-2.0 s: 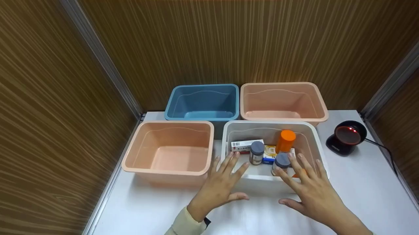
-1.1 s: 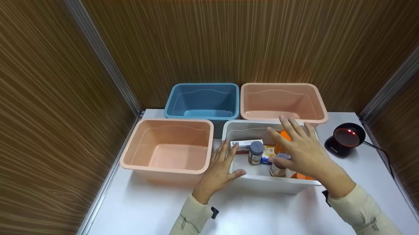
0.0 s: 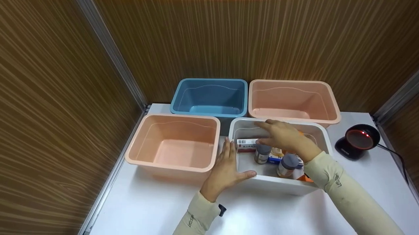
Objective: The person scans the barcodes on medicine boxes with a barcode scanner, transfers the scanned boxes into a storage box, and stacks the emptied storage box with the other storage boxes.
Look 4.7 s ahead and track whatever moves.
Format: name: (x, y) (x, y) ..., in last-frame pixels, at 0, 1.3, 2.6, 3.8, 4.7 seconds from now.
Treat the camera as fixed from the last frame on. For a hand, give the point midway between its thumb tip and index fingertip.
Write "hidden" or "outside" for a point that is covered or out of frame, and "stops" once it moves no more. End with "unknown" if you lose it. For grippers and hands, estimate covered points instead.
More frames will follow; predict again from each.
gray-capped medicine bottle: (263, 153) (262, 153) (262, 153) (270, 141) (288, 132)
right hand: (259, 132) (261, 146) (259, 143) (268, 131) (290, 121)

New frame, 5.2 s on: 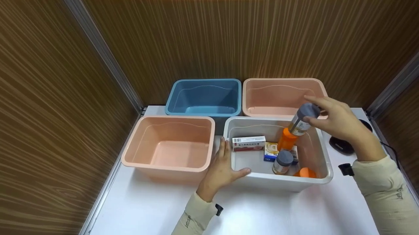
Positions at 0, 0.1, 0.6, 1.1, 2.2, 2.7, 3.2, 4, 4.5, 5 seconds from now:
gray-capped medicine bottle: (304, 119) (308, 117) (331, 114) (341, 121) (349, 136) (351, 138) (347, 135) (348, 136) (347, 140) (343, 138)
right hand: (307, 107) (312, 105) (337, 101) (349, 108) (351, 121) (354, 125) (353, 128) (355, 123) (347, 130) (345, 126)

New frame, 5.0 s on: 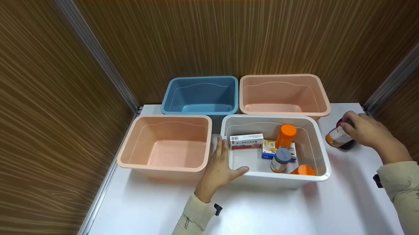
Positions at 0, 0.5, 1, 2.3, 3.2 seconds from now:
gray-capped medicine bottle: (341, 134) (339, 134) (339, 133) (338, 115) (293, 102)
right hand: (343, 123) (342, 124) (341, 125) (341, 105) (293, 91)

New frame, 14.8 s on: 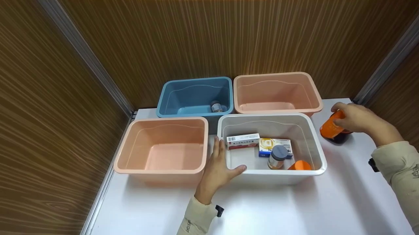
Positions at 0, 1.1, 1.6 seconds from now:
orange medicine bottle: (333, 125) (323, 111) (302, 107)
right hand: (336, 117) (324, 103) (304, 98)

